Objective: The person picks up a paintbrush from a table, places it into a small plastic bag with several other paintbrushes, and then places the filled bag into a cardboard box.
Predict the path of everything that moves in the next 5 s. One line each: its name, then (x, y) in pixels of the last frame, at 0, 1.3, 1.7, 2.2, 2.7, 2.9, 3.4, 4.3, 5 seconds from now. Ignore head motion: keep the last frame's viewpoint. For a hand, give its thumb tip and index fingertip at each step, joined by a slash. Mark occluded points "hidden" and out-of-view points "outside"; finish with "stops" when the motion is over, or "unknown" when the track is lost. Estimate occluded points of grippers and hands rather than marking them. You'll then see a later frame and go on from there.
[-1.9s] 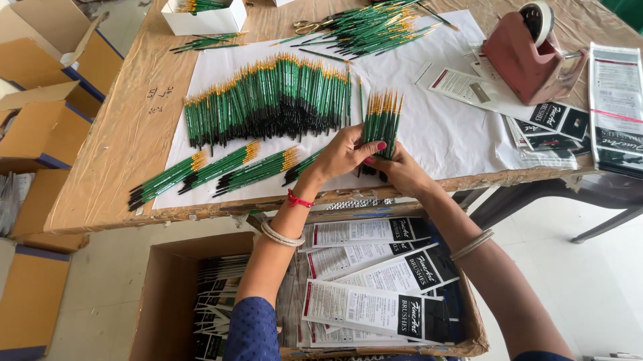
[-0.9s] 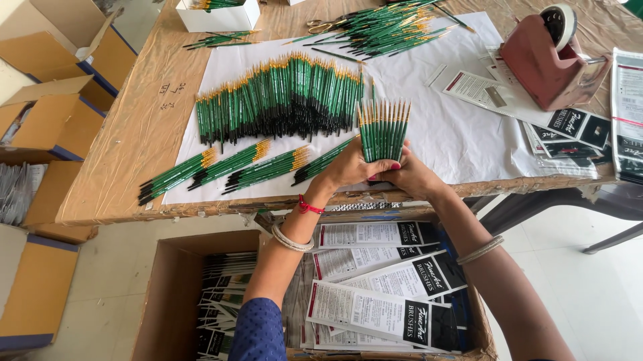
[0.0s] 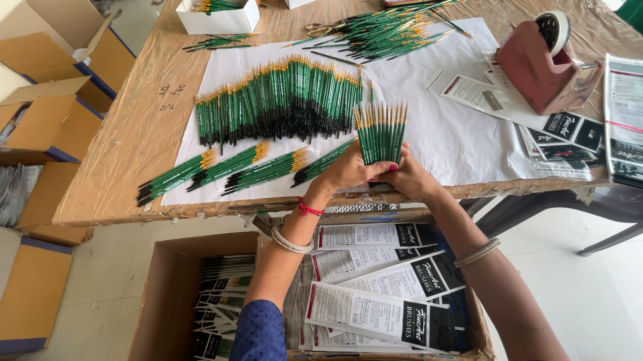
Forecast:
bunch of green paintbrushes: (380, 142) (385, 140) (388, 139) (350, 128) (366, 131) (360, 135) (387, 144) (386, 159) (379, 143)
left hand: (395, 166)/(403, 153) (371, 119)/(370, 124) (343, 110)/(354, 120) (355, 113)/(364, 131) (386, 128)/(388, 125) (389, 127)/(389, 122) (391, 144)/(382, 155) (395, 162)/(381, 156) (384, 151)/(373, 145)
right hand: (372, 175)/(370, 163) (369, 168)/(360, 158) (369, 169)/(357, 158) (369, 169)/(357, 159) (374, 168)/(366, 163) (372, 169)/(362, 159) (458, 139)/(440, 128) (350, 97)/(355, 99) (411, 65)/(411, 45)

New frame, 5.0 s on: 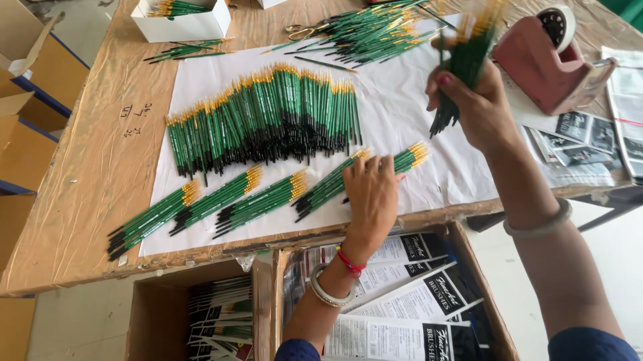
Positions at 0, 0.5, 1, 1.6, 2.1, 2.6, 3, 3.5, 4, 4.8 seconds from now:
bunch of green paintbrushes: (464, 68) (423, 156) (416, 162) (415, 161) (413, 163) (409, 164) (411, 160) (420, 164) (422, 157) (418, 157)
left hand: (404, 174)/(389, 167) (422, 161)/(426, 155) (428, 188)/(422, 177) (420, 182)/(422, 171) (426, 189)/(429, 172) (417, 186)/(425, 170) (409, 183)/(403, 180) (398, 145)/(386, 140) (396, 137)/(390, 136) (414, 135)/(404, 132)
right hand: (436, 81)/(433, 59) (397, 177)/(392, 175) (392, 193)/(387, 181) (392, 190)/(388, 180) (392, 194)/(386, 183) (392, 191)/(386, 185) (392, 191)/(386, 182) (391, 189)/(385, 174) (390, 183)/(379, 175) (389, 181)/(381, 169)

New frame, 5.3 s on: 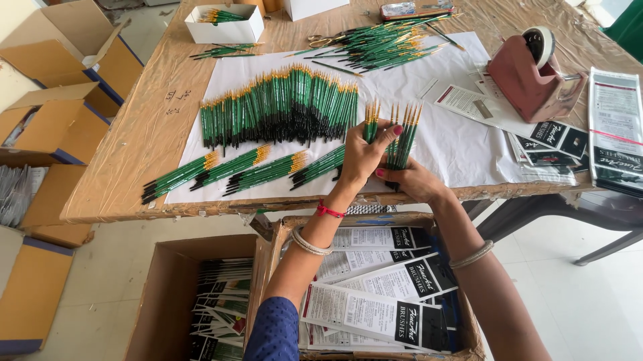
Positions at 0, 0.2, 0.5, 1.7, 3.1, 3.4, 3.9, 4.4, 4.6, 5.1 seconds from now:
bunch of green paintbrushes: (384, 140) (353, 134) (388, 149) (437, 164) stops
bunch of green paintbrushes: hidden hidden hidden hidden (385, 149) (377, 153) (369, 153) stops
left hand: (401, 132)/(398, 131) (369, 121)/(377, 127) (405, 146)/(392, 171) (312, 162)/(320, 165) (307, 153)/(317, 159) (365, 158)/(369, 149) (385, 178)/(384, 169) (379, 172)/(388, 159) (380, 175)/(387, 159) (382, 174)/(385, 164)
right hand: (380, 172)/(373, 163) (381, 170)/(372, 163) (462, 128)/(449, 130) (419, 114)/(417, 113) (366, 162)/(357, 166) (363, 176)/(357, 173) (362, 185)/(358, 176) (361, 183)/(357, 177) (360, 186)/(356, 178) (359, 184)/(357, 167)

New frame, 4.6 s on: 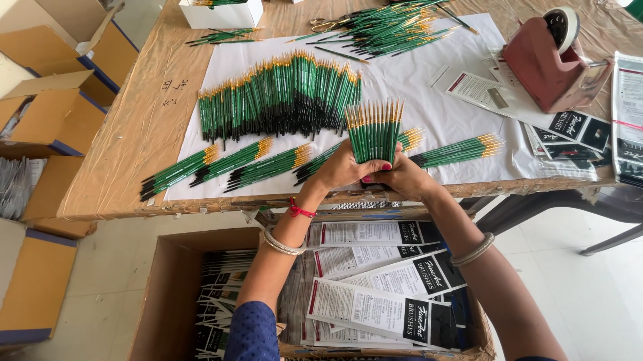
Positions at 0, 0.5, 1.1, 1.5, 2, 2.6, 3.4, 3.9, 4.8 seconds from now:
bunch of green paintbrushes: (374, 140) (376, 140) (376, 140) (377, 140) (376, 139) (376, 140) (375, 152) (388, 145) (387, 139)
left hand: (389, 165)/(396, 149) (392, 165)/(394, 154) (386, 163)/(388, 157) (390, 167)/(389, 158) (392, 166)/(395, 151) (366, 138)/(361, 138) (318, 114)/(330, 107) (311, 115)/(321, 116) (342, 88)/(354, 86)

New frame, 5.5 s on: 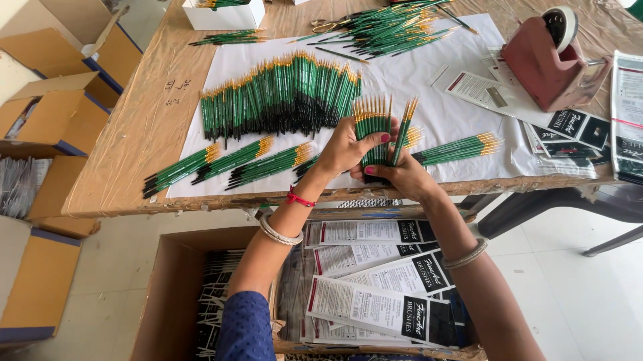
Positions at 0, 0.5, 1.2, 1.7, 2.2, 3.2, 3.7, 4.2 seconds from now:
left hand: (387, 136)/(393, 123) (397, 142)/(402, 125) (393, 134)/(398, 128) (397, 137)/(405, 120) (392, 133)/(401, 123) (345, 116)/(357, 110) (338, 110)/(346, 108) (363, 113)/(363, 116)

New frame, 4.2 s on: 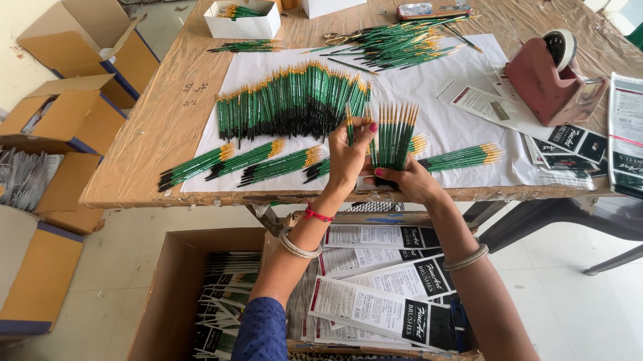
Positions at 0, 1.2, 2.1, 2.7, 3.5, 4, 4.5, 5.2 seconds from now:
bunch of green paintbrushes: (392, 144) (372, 145) (352, 144) (351, 167) (417, 232) (399, 150) (511, 282) (540, 302)
left hand: (373, 126)/(373, 128) (351, 119)/(363, 126) (367, 136)/(372, 143) (369, 155)/(366, 181) (421, 252)/(451, 260) (375, 353)/(376, 336) (372, 342)/(385, 309) (553, 209)/(565, 201)
right hand: (377, 170)/(369, 162) (375, 174)/(369, 168) (380, 168)/(367, 158) (392, 111)/(398, 110) (398, 312)/(398, 289) (382, 140)/(386, 165) (537, 260)/(515, 295) (576, 280)/(555, 307)

